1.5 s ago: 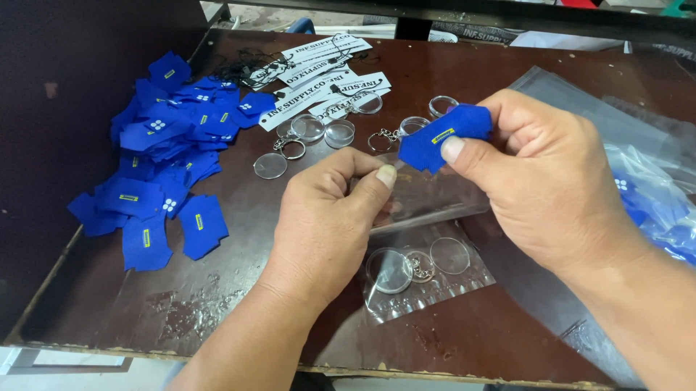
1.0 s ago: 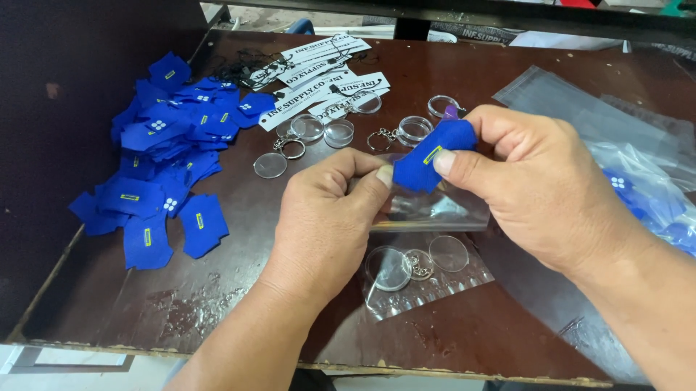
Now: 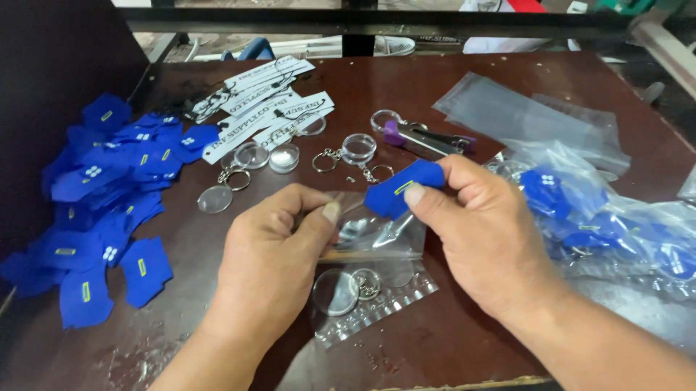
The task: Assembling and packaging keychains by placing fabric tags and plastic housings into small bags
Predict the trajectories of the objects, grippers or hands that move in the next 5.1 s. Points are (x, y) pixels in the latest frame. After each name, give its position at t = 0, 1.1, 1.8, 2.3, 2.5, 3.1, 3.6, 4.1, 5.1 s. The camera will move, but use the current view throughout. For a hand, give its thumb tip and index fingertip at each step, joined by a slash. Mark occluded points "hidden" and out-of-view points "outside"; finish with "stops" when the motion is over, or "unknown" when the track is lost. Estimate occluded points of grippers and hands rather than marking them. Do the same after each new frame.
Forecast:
blue fabric tag with yellow label: (403, 188) (417, 198) (428, 199) (431, 200) (432, 201) (433, 199) (432, 199) (430, 201) (381, 162)
left hand: (331, 211)/(339, 224) (343, 219)/(352, 232) (348, 223)/(353, 239) (348, 223)/(353, 236) (348, 222)/(352, 239) (347, 223)/(350, 238) (348, 223)/(353, 238) (348, 222)/(353, 240) (340, 218)/(347, 232)
right hand: (407, 190)/(395, 191) (419, 195)/(410, 200) (433, 198)/(428, 198) (436, 198)/(431, 201) (434, 198)/(431, 200) (439, 200)/(435, 202) (437, 199)/(432, 201) (433, 199)/(428, 201) (385, 160)/(378, 157)

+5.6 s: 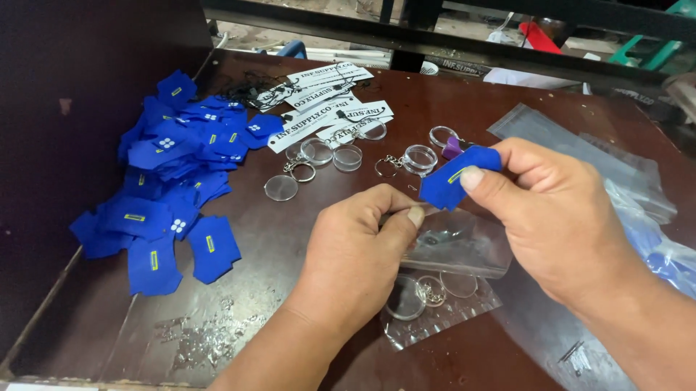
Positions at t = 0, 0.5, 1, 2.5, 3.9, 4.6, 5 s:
blue fabric tag with yellow label: (458, 176) (463, 149) (447, 170) (483, 93) (465, 150) (451, 170) (471, 164)
clear plastic bag containing keychain parts: (445, 269) (442, 257) (438, 253) (431, 164) (444, 249) (437, 257) (442, 257)
left hand: (416, 214)/(422, 229) (402, 202)/(409, 221) (397, 195)/(409, 206) (386, 212)/(388, 207) (416, 180)/(421, 188) (424, 195)/(429, 203) (424, 197)/(424, 217)
right hand: (466, 174)/(457, 185) (470, 151)/(464, 151) (456, 168)/(451, 183) (480, 100)/(483, 100) (467, 148)/(468, 155) (452, 169)/(451, 177) (470, 164)/(466, 163)

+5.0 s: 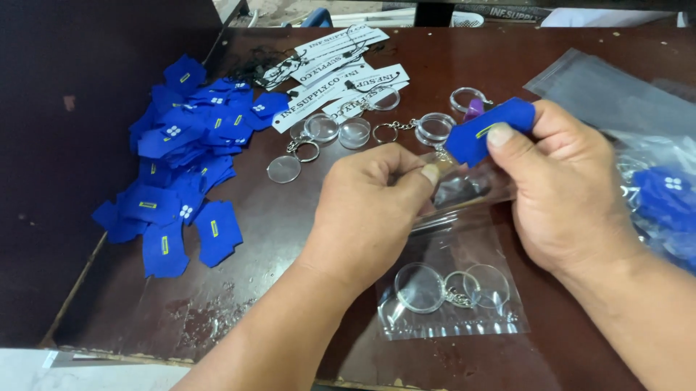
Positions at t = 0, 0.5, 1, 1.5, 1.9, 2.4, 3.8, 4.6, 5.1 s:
blue fabric tag with yellow label: (488, 130) (464, 156) (460, 164) (493, 136) (475, 155) (477, 153) (477, 144) (466, 143) (464, 168)
right hand: (487, 131)/(482, 130) (463, 158)/(456, 163) (470, 156)/(467, 178) (490, 131)/(487, 138) (461, 161)/(465, 162) (456, 167)/(461, 162) (471, 153)/(469, 150) (472, 160)/(468, 165) (466, 172)/(463, 189)

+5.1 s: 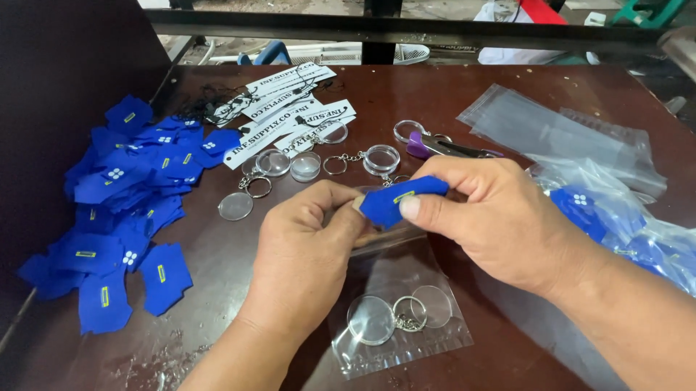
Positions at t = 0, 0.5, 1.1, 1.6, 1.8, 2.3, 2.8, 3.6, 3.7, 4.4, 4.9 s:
blue fabric tag with yellow label: (402, 199) (410, 167) (397, 188) (404, 198) (404, 205) (408, 149) (404, 152) (401, 193) (399, 188) (416, 200) (400, 186)
right hand: (405, 202)/(404, 218) (418, 163)/(401, 173) (405, 187)/(395, 188) (417, 189)/(401, 183) (410, 188)/(393, 185) (427, 127)/(412, 123) (419, 135)/(407, 132) (403, 181)/(392, 184) (405, 166)/(394, 168) (398, 182)/(387, 182) (390, 170)/(383, 166)

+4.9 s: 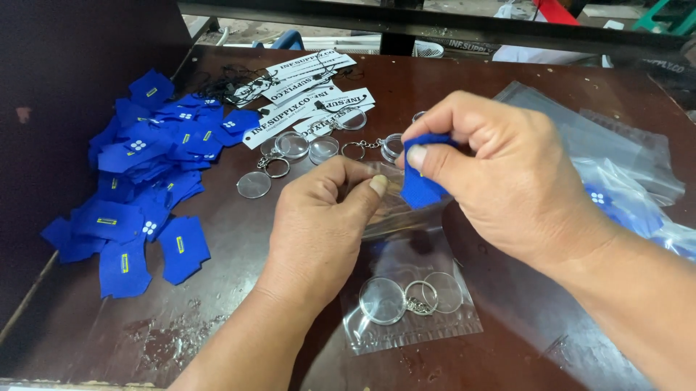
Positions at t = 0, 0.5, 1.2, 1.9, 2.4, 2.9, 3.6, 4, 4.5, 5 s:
blue fabric tag with yellow label: (424, 169) (422, 154) (430, 145) (437, 128) (430, 154) (447, 162) (432, 164) (429, 156) (440, 150) (437, 174)
right hand: (415, 153)/(408, 148) (419, 139)/(418, 133) (437, 122)/(431, 119) (448, 117)/(454, 107) (446, 144)/(441, 137) (456, 156)/(450, 157) (441, 156)/(431, 154) (435, 153)/(424, 151) (447, 148)/(440, 152) (438, 171)/(426, 174)

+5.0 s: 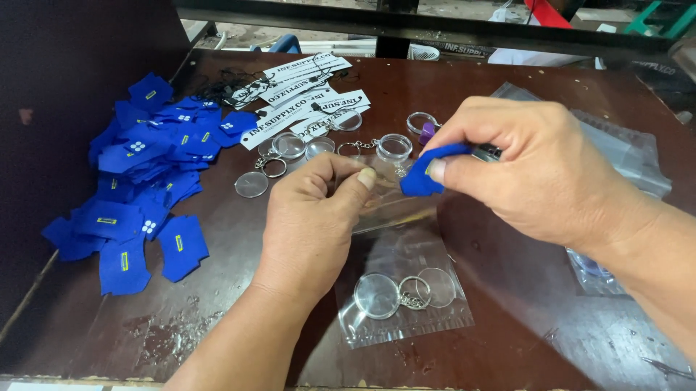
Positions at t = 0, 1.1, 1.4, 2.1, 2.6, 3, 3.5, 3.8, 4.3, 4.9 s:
blue fabric tag with yellow label: (430, 171) (436, 124) (432, 128) (424, 159) (426, 153) (421, 156) (417, 164) (432, 174) (421, 115) (411, 177)
left hand: (368, 174)/(376, 181) (366, 173)/(374, 179) (367, 172)/(372, 180) (368, 170)/(372, 182) (366, 171)/(374, 177) (370, 177)/(372, 183) (383, 188)/(371, 184) (372, 182)/(364, 176) (378, 186)/(364, 178) (379, 181)/(368, 180)
right hand: (431, 168)/(420, 171) (437, 111)/(445, 138) (435, 116)/(439, 140) (417, 155)/(415, 164) (424, 141)/(420, 156) (417, 140)/(412, 163) (416, 161)/(417, 168) (426, 173)/(424, 181) (435, 125)/(431, 133) (421, 171)/(417, 185)

